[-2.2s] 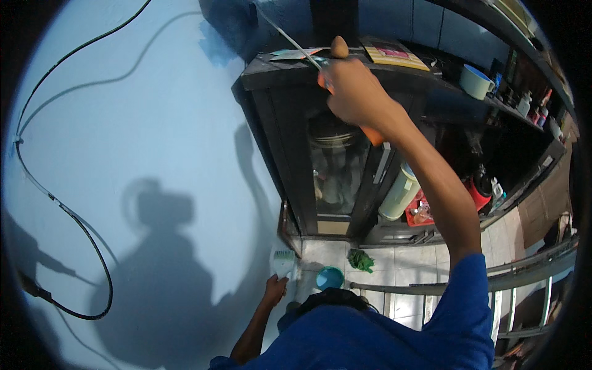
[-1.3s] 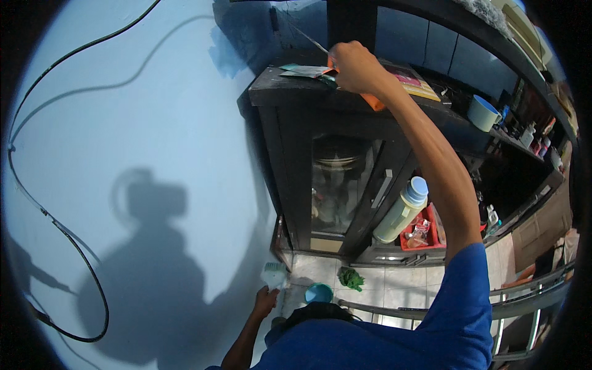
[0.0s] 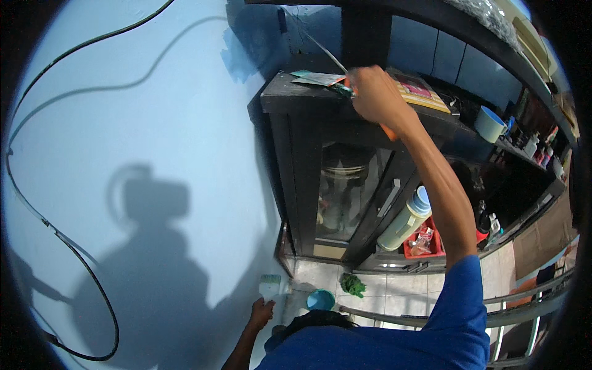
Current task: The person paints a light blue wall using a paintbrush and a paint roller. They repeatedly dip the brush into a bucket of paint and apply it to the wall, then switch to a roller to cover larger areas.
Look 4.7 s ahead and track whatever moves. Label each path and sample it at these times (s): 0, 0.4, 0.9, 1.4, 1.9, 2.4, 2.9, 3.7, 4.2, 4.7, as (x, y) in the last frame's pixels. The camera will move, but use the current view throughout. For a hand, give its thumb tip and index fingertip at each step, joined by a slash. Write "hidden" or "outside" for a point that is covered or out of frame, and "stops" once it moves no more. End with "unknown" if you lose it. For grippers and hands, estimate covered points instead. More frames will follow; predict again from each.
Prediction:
long paint roller with orange handle: (335, 60) (327, 77) (333, 109) (343, 146) (338, 166) (333, 151) (339, 130) (329, 134) (324, 181) (319, 219)
paintbrush with green bristles: (269, 289) (276, 290) (283, 288) (290, 288) (288, 294) (289, 296) (287, 298) (291, 293) (288, 291) (294, 289)
left hand: (275, 302)/(273, 304) (281, 303)/(277, 305) (285, 301)/(282, 303) (292, 303)/(289, 303) (291, 308)/(285, 310) (291, 310)/(288, 312) (290, 311)/(285, 313) (292, 309)/(289, 309) (290, 307)/(285, 309) (297, 304)/(292, 306)
right hand: (360, 98)/(356, 87) (367, 135)/(359, 119) (373, 187)/(365, 158) (380, 230)/(372, 192) (373, 249)/(371, 222) (369, 226)/(363, 204) (367, 201)/(359, 181) (356, 212)/(350, 183) (365, 295)/(360, 258) (371, 330)/(370, 299)

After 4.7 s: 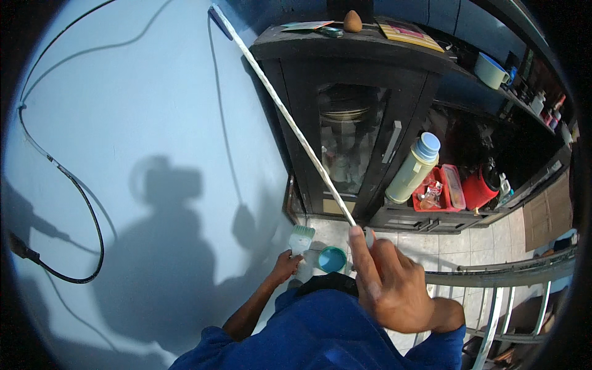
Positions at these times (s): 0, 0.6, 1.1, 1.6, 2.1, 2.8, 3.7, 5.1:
long paint roller with orange handle: (301, 137) (303, 111) (305, 86) (307, 84) (308, 72) (313, 61) (302, 77) (304, 110)
paintbrush with green bristles: (300, 241) (300, 241) (302, 237) (301, 239) (299, 243) (297, 245) (293, 246) (286, 246)
left hand: (303, 257)/(298, 259) (301, 255)/(298, 257) (302, 253)/(297, 257) (303, 255)/(298, 257) (301, 258)/(296, 260) (300, 259)/(297, 262) (296, 259)/(295, 262) (289, 262)/(286, 265)
right hand: (368, 264)/(361, 222) (362, 231)/(354, 187) (348, 191)/(340, 148) (345, 174)/(340, 141) (339, 152)/(338, 128) (353, 139)/(348, 110) (364, 188)/(351, 150) (358, 234)/(358, 207)

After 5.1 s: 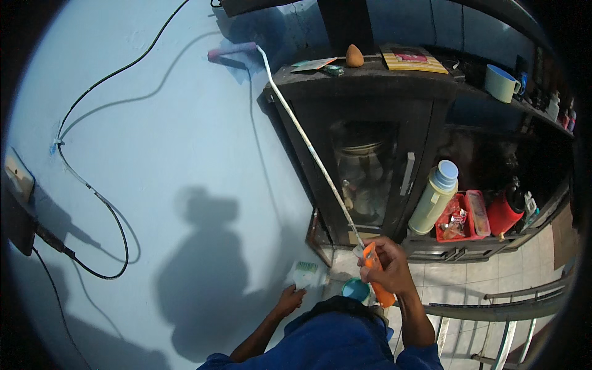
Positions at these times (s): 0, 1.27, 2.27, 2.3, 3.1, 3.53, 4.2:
long paint roller with orange handle: (312, 150) (292, 118) (293, 138) (295, 131) (290, 144) (293, 152) (279, 179)
paintbrush with green bristles: (304, 276) (293, 287) (297, 282) (297, 282) (303, 277) (304, 280) (305, 286)
left hand: (306, 290)/(303, 293) (299, 301)/(296, 304) (302, 297)/(300, 299) (302, 297)/(300, 299) (307, 290)/(305, 294) (307, 294)/(304, 296) (308, 297)/(305, 301)
right hand: (361, 269)/(362, 242) (321, 198)/(320, 170) (324, 216)/(321, 184) (323, 208)/(321, 177) (329, 242)/(326, 205) (332, 249)/(330, 210) (335, 289)/(332, 253)

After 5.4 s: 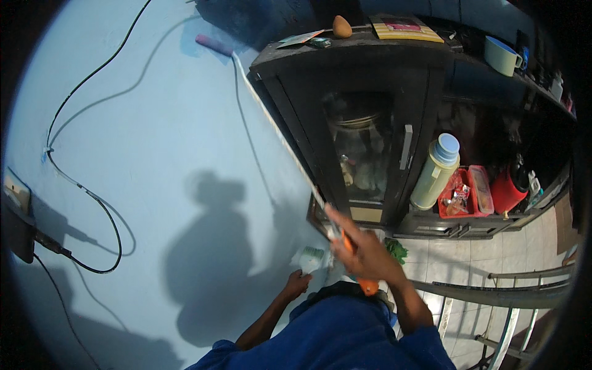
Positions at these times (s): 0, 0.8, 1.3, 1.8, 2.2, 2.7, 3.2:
long paint roller with orange handle: (286, 145) (290, 130) (294, 190) (343, 191) (338, 223) (338, 223) (338, 231)
paintbrush with green bristles: (311, 261) (315, 259) (307, 269) (266, 229) (117, 38) (236, 36) outside
left hand: (312, 275)/(310, 277) (315, 273)/(311, 277) (309, 283)/(307, 284) (281, 239)/(280, 237) (154, 36)/(163, 50) (229, 52)/(231, 30) outside
right hand: (336, 244)/(331, 207) (327, 225)/(323, 188) (373, 310)/(373, 278) (400, 315)/(405, 299) (397, 321)/(400, 307) (392, 319)/(396, 304) (383, 323)/(388, 306)

